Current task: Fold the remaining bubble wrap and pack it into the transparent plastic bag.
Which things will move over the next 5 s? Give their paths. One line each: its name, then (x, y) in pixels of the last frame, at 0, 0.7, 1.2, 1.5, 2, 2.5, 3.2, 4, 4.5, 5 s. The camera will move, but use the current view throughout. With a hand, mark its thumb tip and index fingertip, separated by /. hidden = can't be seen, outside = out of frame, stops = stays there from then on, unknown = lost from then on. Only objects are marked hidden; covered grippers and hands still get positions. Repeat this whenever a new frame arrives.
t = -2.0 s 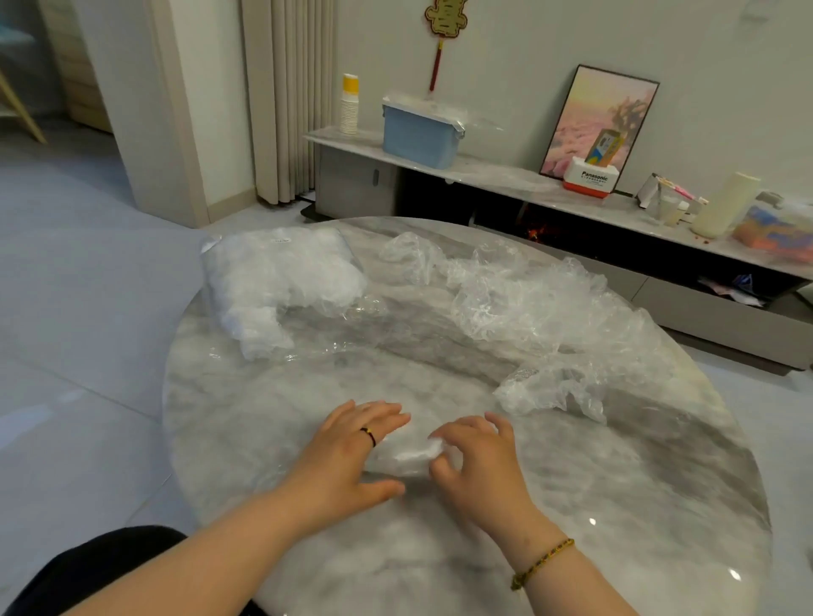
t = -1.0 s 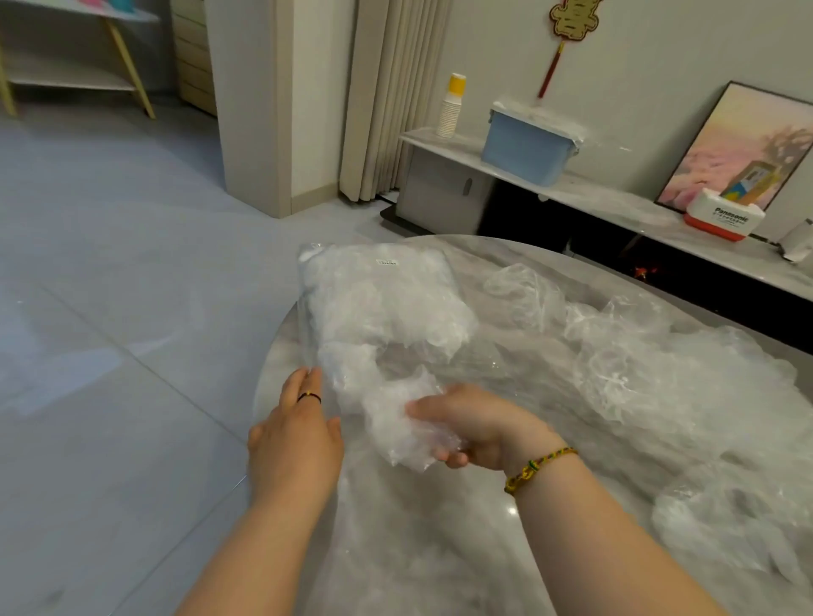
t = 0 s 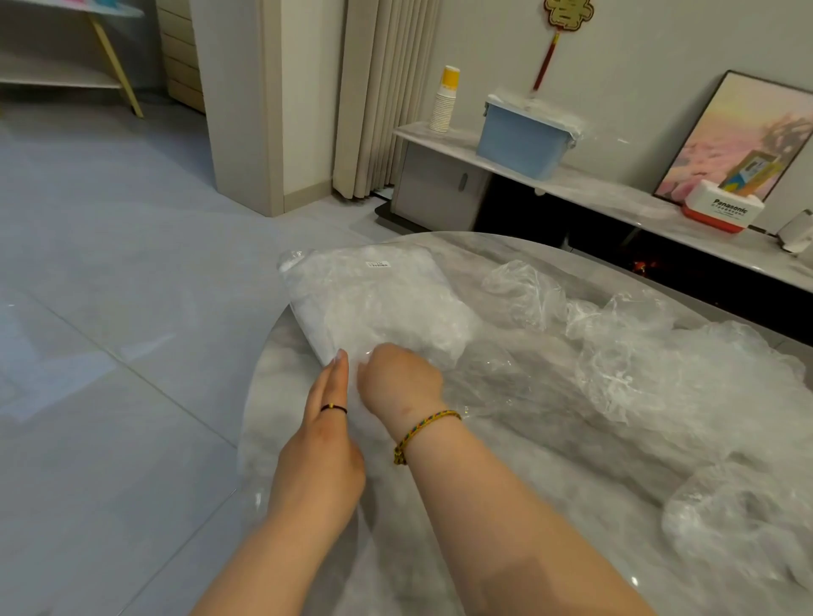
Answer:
clear crinkled plastic wrap: (361, 356) (364, 367) (360, 360) (355, 368) (365, 394) stops
clear crinkled plastic wrap: (737, 521) (737, 521) (737, 521) (737, 521) (737, 521) (737, 521) (639, 565) (557, 572) (555, 565) (555, 574)
transparent plastic bag of folded wraps: (379, 311) (378, 315) (376, 316) (376, 317) (377, 329) stops
left hand: (333, 442)/(331, 347) (334, 444)/(335, 353) (333, 445)/(336, 358) (325, 444)/(337, 361) (355, 433)/(344, 375) (529, 615)/(535, 529) (634, 593)/(647, 573) outside/(628, 610) outside/(611, 598) (542, 552)/(538, 588)
right hand: (370, 355)/(373, 360) (370, 369)/(380, 323) (350, 383)/(365, 343) (353, 376)/(383, 336) (484, 468)/(483, 435) (734, 573)/(757, 512) (747, 576)/(744, 605) outside outside (658, 583)/outside

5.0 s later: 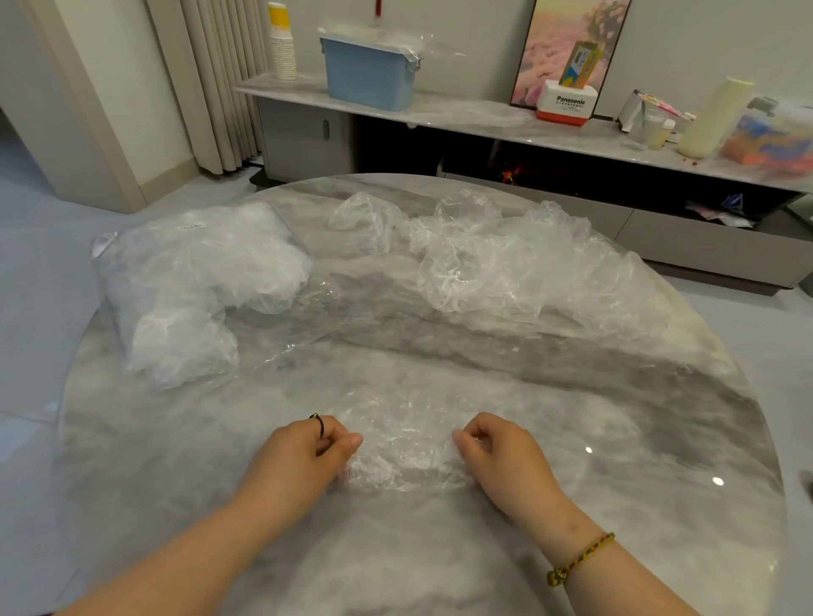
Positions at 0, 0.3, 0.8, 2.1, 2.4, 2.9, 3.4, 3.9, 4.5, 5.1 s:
clear crinkled plastic wrap: (404, 447) (403, 447) (395, 440) (398, 450) (379, 446) (378, 462) (371, 451) (379, 438) (402, 429) (383, 420)
left hand: (355, 429)/(345, 455) (361, 416)/(374, 390) (393, 475)/(382, 457) (356, 413)/(344, 379) (330, 415)/(337, 384) (380, 443)/(359, 469) (375, 472)/(359, 386) (388, 462)/(354, 387) (394, 422)/(378, 355) (393, 394)/(396, 412)
right hand: (454, 421)/(462, 445) (454, 428)/(458, 397) (400, 483)/(397, 441) (451, 420)/(468, 437) (407, 445)/(406, 401) (385, 490)/(375, 463) (381, 442)/(384, 412) (397, 472)/(392, 404) (434, 407)/(421, 380) (403, 434)/(415, 437)

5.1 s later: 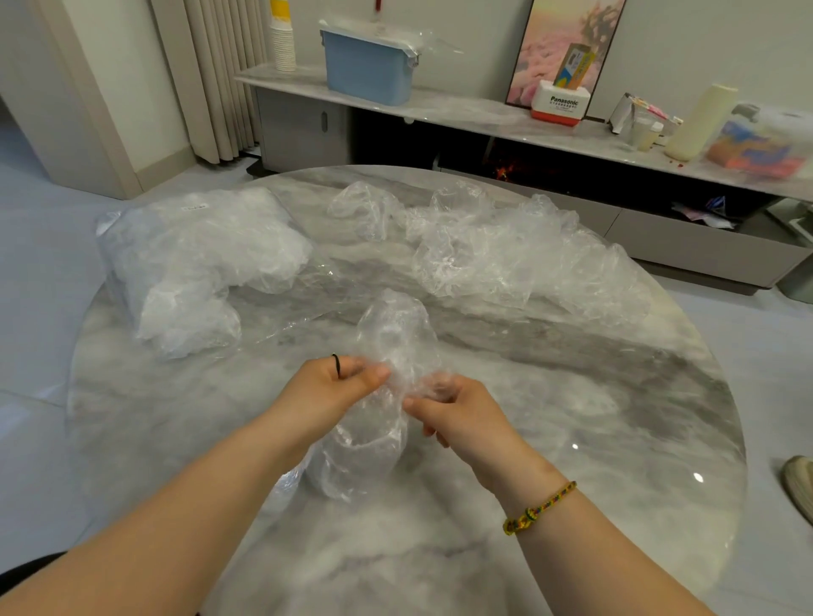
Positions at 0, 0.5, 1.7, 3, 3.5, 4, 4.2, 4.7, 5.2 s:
clear crinkled plastic wrap: (379, 394) (410, 368) (413, 410) (416, 427) (419, 404) (390, 403) (370, 382) (190, 311) (181, 294)
transparent plastic bag of folded wraps: (203, 267) (203, 267) (203, 267) (203, 267) (203, 267) (203, 267) (203, 267) (191, 252) (178, 247)
left hand: (390, 362)/(392, 377) (395, 366)/(409, 367) (384, 376)/(376, 362) (424, 451)/(428, 386) (414, 408)/(408, 411) (330, 399)/(332, 383) (192, 320)/(200, 306) (134, 318)/(120, 250) (93, 328)/(81, 230)
right hand: (399, 399)/(409, 399) (426, 361)/(445, 306) (443, 407)/(446, 394) (418, 452)/(416, 425) (433, 392)/(440, 404) (402, 396)/(392, 394) (376, 374)/(358, 365) (221, 318)/(198, 301) (193, 293)/(188, 290)

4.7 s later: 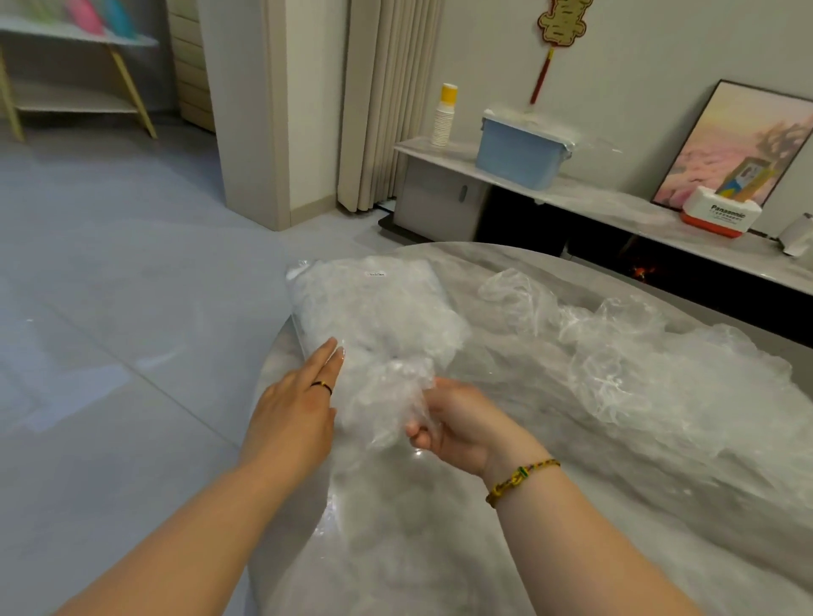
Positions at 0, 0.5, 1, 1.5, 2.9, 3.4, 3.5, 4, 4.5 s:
clear crinkled plastic wrap: (387, 400) (355, 361) (347, 355) (353, 351) hidden hidden hidden hidden hidden
clear crinkled plastic wrap: (610, 385) (610, 385) (610, 385) (610, 385) (610, 385) (613, 394) (620, 403) (529, 568) (538, 565)
left hand: (329, 389)/(336, 322) (297, 392)/(322, 304) (330, 390)/(329, 337) (294, 391)/(321, 324) (506, 560)/(485, 433) (495, 495)/(452, 465) (535, 521)/(482, 413) outside (492, 612)/outside
right hand: (409, 411)/(403, 396) (367, 363)/(360, 357) (344, 384)/(332, 379) (351, 387)/(343, 362) (643, 433)/(647, 391) (625, 421)/(630, 428) (642, 440)/(640, 443) outside outside

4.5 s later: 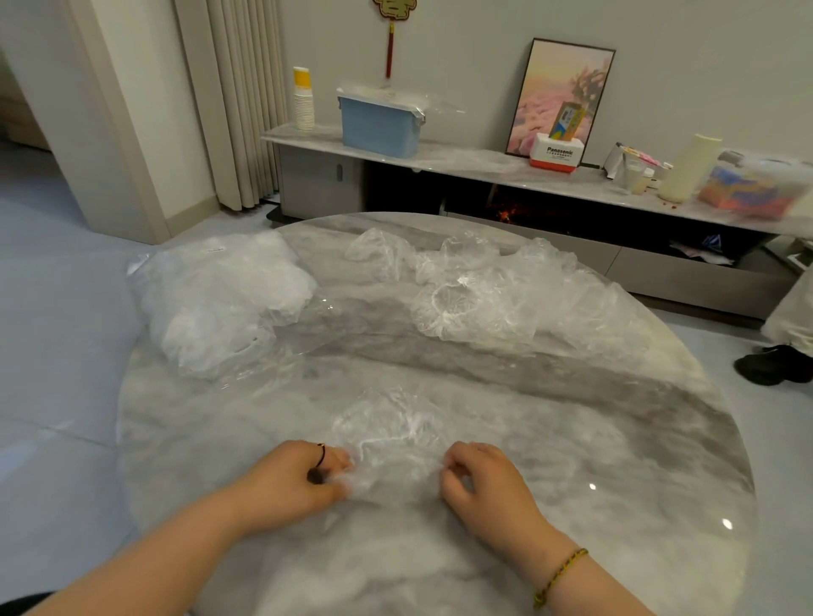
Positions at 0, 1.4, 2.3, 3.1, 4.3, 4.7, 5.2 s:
clear crinkled plastic wrap: (391, 445) (400, 450) (408, 446) (410, 479) (444, 480) (411, 495) (419, 439)
left hand: (350, 484)/(332, 496) (403, 488)/(374, 495) (365, 451)/(366, 469) (414, 495)/(406, 491) (432, 479)/(428, 413) (427, 477)/(410, 451) (424, 426)/(417, 438)
right hand: (434, 462)/(441, 480) (408, 502)/(400, 483) (455, 461)/(449, 452) (446, 444)/(451, 429) (463, 461)/(489, 428) (470, 434)/(468, 430) (444, 417)/(441, 439)

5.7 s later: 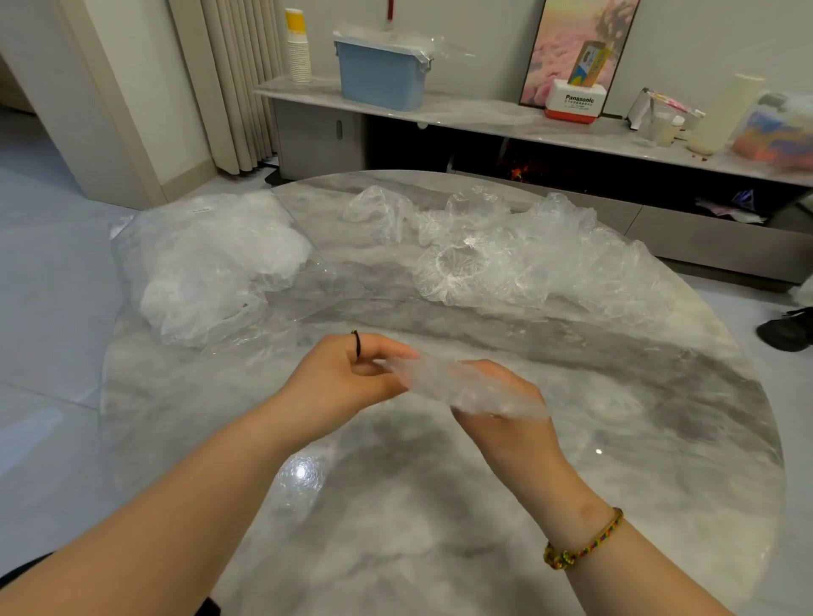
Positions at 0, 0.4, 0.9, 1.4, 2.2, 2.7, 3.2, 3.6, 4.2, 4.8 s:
clear crinkled plastic wrap: (451, 385) (419, 415) (418, 424) (418, 430) (406, 432) (373, 347) (273, 335) (208, 306) (238, 262) (242, 283)
transparent plastic bag of folded wraps: (211, 267) (211, 267) (211, 267) (211, 267) (211, 267) (211, 267) (200, 260) (200, 260) (193, 264) (192, 264)
left hand: (411, 376)/(418, 362) (409, 455)/(404, 456) (405, 400)/(384, 404) (412, 451)/(413, 373) (394, 428)/(398, 379) (164, 307)/(167, 284) (158, 313)/(127, 269) (131, 330)/(124, 266) (120, 329)/(125, 258) (129, 332)/(136, 265)
right hand: (427, 395)/(430, 386) (412, 456)/(423, 480) (419, 418)/(427, 436) (428, 427)/(435, 377) (442, 453)/(422, 452) (377, 349)/(382, 356) (270, 307)/(261, 300) (223, 295)/(212, 277) (262, 247)/(260, 233) (228, 300)/(232, 284)

